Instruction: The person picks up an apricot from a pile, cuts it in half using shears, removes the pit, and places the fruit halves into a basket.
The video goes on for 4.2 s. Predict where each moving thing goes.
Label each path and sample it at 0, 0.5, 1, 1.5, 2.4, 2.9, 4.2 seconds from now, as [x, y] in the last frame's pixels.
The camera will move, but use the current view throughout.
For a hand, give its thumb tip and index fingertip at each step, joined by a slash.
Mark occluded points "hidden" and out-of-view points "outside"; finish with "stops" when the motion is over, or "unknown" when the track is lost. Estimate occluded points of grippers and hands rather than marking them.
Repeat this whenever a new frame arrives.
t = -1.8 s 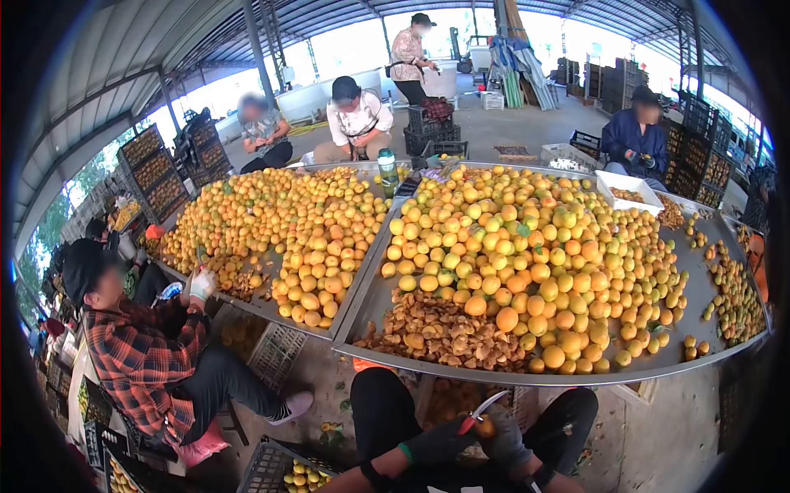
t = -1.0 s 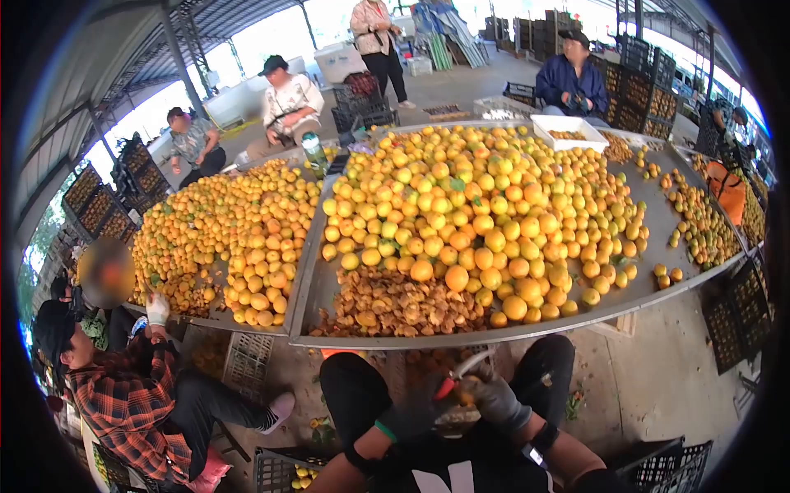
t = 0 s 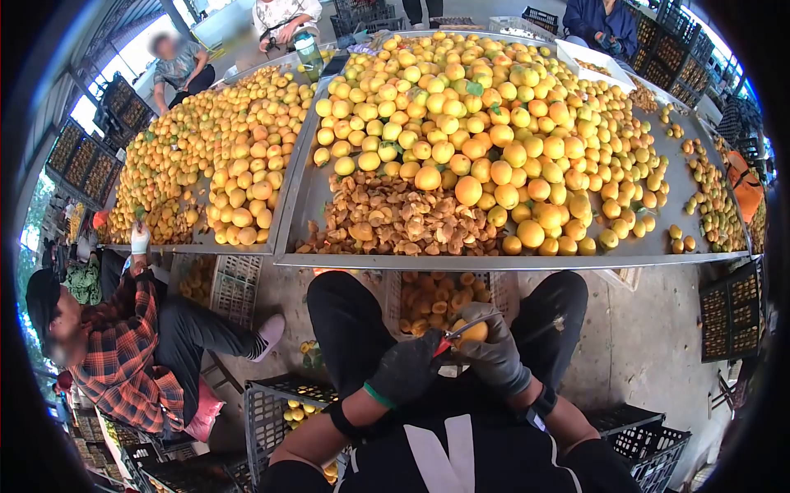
red-handled curved knife: [449, 338] [446, 320] [452, 309] [437, 313] [457, 351] [457, 345] [455, 326]
yellow-orange apricot: [470, 332] [465, 328] [469, 321] [504, 307] [497, 332] [498, 332] [484, 309]
left hand: [443, 354]/[436, 329] [455, 362]/[454, 333] [455, 342]/[450, 305] [439, 333]/[437, 309] [456, 362]/[461, 334] [454, 353]/[462, 327] [459, 339]/[450, 317]
right hand: [464, 347]/[467, 316] [455, 343]/[456, 311] [467, 338]/[467, 306] [514, 323]/[497, 282] [483, 362]/[497, 310] [478, 356]/[497, 310] [493, 317]/[481, 286]

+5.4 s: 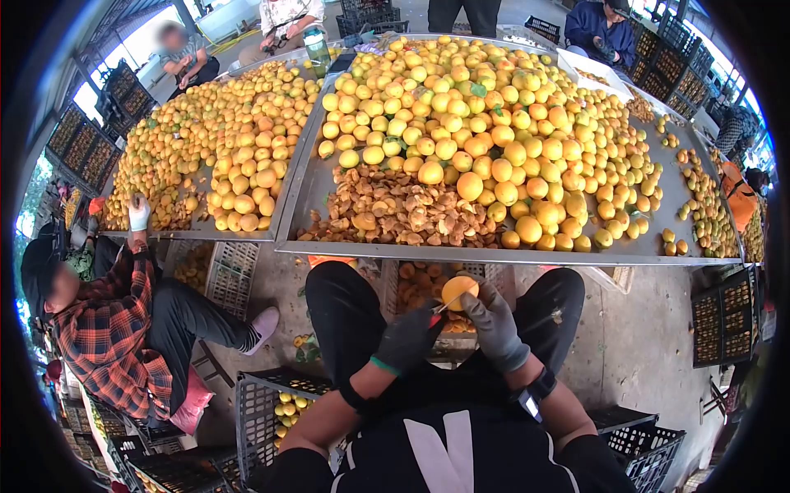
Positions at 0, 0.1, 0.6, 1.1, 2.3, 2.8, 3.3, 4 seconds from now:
red-handled curved knife: [438, 312] [425, 307] [460, 323] [477, 347] [415, 261] [423, 278] [420, 279] [379, 258]
yellow-orange apricot: [460, 292] [477, 280] [460, 328] hidden [467, 296] [447, 308] [463, 335] [455, 333]
left hand: [443, 321]/[436, 305] [441, 321]/[433, 302] [469, 355]/[464, 289] [475, 354]/[484, 317] [431, 267]/[444, 275] [441, 287]/[444, 283] [439, 291]/[445, 296] [408, 260]/[415, 260]
right hand: [467, 296]/[460, 278] [494, 276]/[469, 275] [442, 344]/[448, 303] [449, 354]/[442, 323] [484, 283]/[471, 288] [459, 296]/[441, 286] [463, 314]/[444, 316] [450, 328]/[441, 317]

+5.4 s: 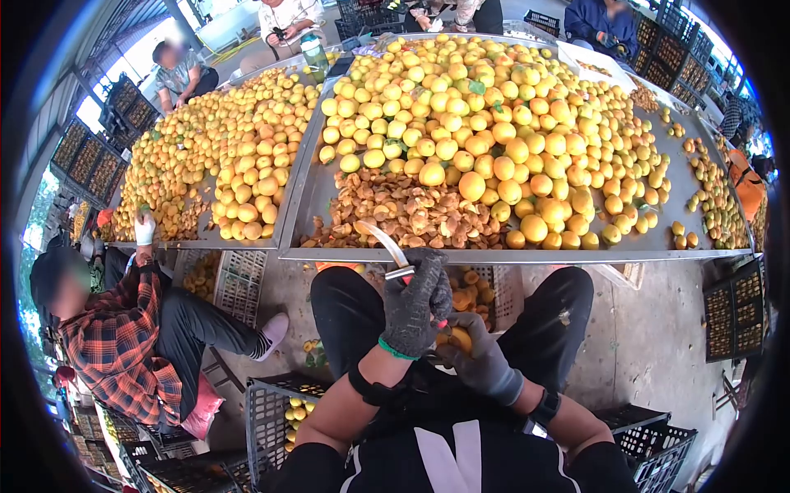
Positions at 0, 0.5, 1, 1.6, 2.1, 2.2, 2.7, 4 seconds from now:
red-handled curved knife: [402, 270] [402, 273] [401, 259] [316, 287] [368, 299] [380, 306] [397, 282] [447, 310]
yellow-orange apricot: [454, 340] [459, 341] [459, 331] [435, 273] hidden hidden hidden hidden
large orange apricot: [472, 186] [472, 186] [472, 186] [472, 186] [472, 186] [470, 182] [439, 214] [466, 312]
left hand: [435, 261]/[443, 260] [436, 264]/[442, 266] [429, 248]/[434, 252] [335, 272]/[337, 284] [382, 297]/[386, 299] [392, 303]/[394, 304] [415, 287]/[411, 290] [436, 332]/[425, 315]
right hand: [441, 352]/[450, 325] [438, 353]/[454, 325] [450, 336]/[456, 310] [434, 261]/[424, 266] [477, 202]/[482, 188] [470, 185]/[474, 168] [446, 224]/[438, 194] [448, 334]/[458, 298]

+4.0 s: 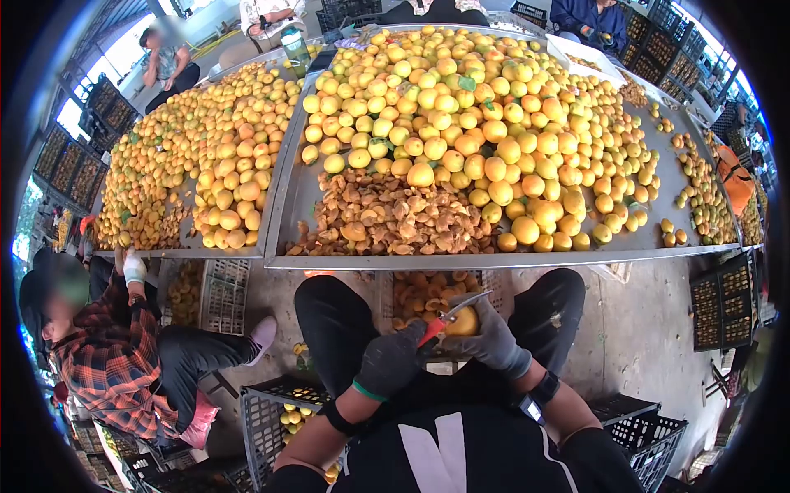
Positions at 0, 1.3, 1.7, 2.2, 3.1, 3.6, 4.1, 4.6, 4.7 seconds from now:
red-handled curved knife: [442, 320] [451, 326] [425, 308] [447, 347] [446, 337] [449, 328] [452, 329] [447, 335] [447, 335]
large orange apricot: [460, 320] [468, 333] [495, 306] [491, 327] [482, 321] [482, 319] [478, 316] stops
left hand: [432, 343]/[420, 326] [458, 349]/[452, 328] [446, 339]/[435, 310] [451, 364]/[445, 336] [441, 347]/[442, 326] [443, 341]/[446, 324] [450, 342]/[444, 325] [456, 345]/[448, 323] [458, 348]/[450, 320]
right hand: [444, 346]/[453, 309] [459, 354]/[463, 319] [507, 320]/[498, 282] [476, 360]/[493, 305] [465, 346]/[486, 302] [463, 341]/[486, 301] [465, 337]/[477, 298] [478, 338]/[473, 296] [483, 335]/[474, 293]

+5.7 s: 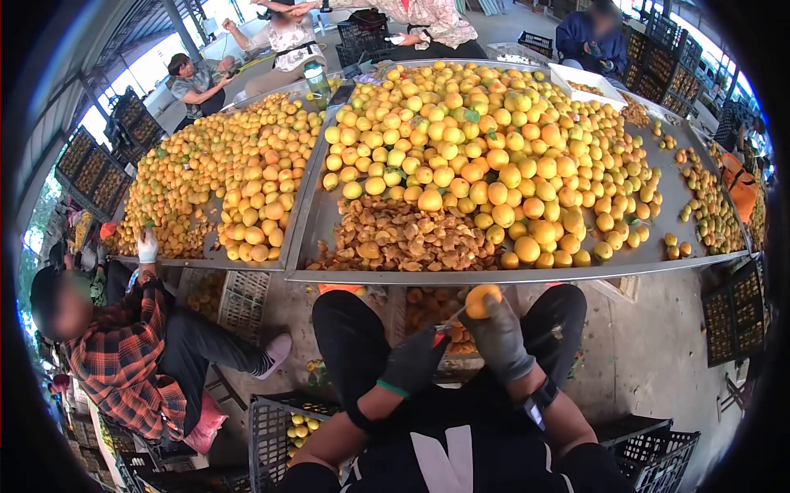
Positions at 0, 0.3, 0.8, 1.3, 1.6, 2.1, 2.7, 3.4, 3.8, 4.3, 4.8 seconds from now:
red-handled curved knife: [444, 327] [440, 327] [446, 338] [437, 346] [441, 345] [452, 359] [454, 362] [452, 355] [455, 346] [457, 333] [463, 341]
large orange apricot: [483, 301] [478, 320] [466, 337] [494, 328] [501, 325] [497, 343] [500, 344] [495, 339] [497, 331] [489, 317] [473, 344]
left hand: [445, 341]/[440, 328] [450, 343]/[438, 314] [456, 358]/[446, 315] [443, 359]/[438, 337] [446, 357]/[442, 338] [447, 370]/[451, 346] [446, 371]/[455, 349] [441, 363]/[452, 339] [447, 355]/[458, 332] [452, 345]/[454, 327] [474, 365]/[458, 316]
right hand: [486, 300]/[471, 294] [494, 306]/[468, 310] [479, 321]/[456, 322] [514, 308]/[483, 306] [525, 324]/[493, 311] [488, 371]/[492, 322] [491, 368]/[496, 323] [479, 360]/[494, 321] [481, 349]/[501, 310] [484, 322]/[490, 302] [453, 362]/[466, 323]

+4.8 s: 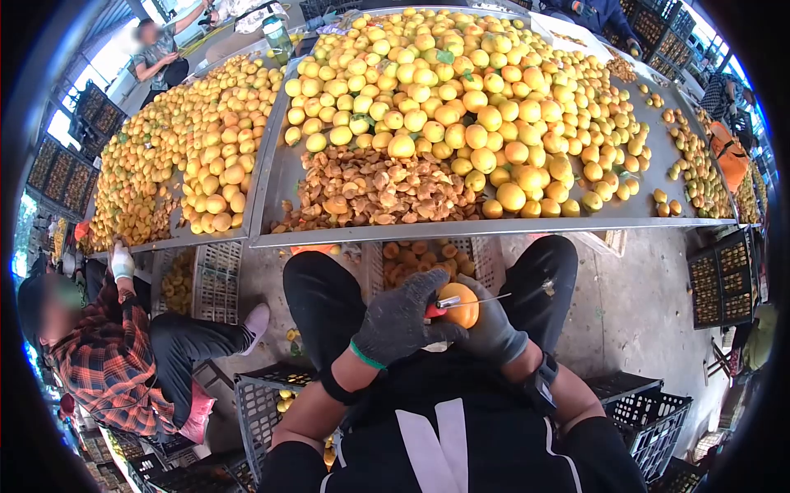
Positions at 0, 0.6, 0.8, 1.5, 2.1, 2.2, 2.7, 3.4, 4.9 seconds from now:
red-handled curved knife: [447, 304] [464, 330] [465, 327] [471, 310] [429, 258] [408, 244] [409, 246] [393, 247] [365, 260]
large orange apricot: [458, 306] [459, 332] [456, 324] [466, 317] [455, 279] [451, 282] [467, 289] [428, 337] [438, 334]
left hand: [461, 331]/[439, 275] [461, 351]/[461, 296] [462, 347]/[468, 302] [477, 330]/[464, 289] [464, 274]/[451, 261] [441, 254]/[440, 255] [427, 260]/[421, 256] [422, 263]/[430, 255] [404, 256]/[408, 253]
right hand: [437, 326]/[449, 281] [450, 322]/[441, 292] [441, 338]/[442, 295] [461, 299]/[446, 282] [465, 274]/[465, 267] [467, 270]/[467, 264] [470, 272]/[456, 270] [424, 324]/[408, 328] [435, 333]/[433, 316]

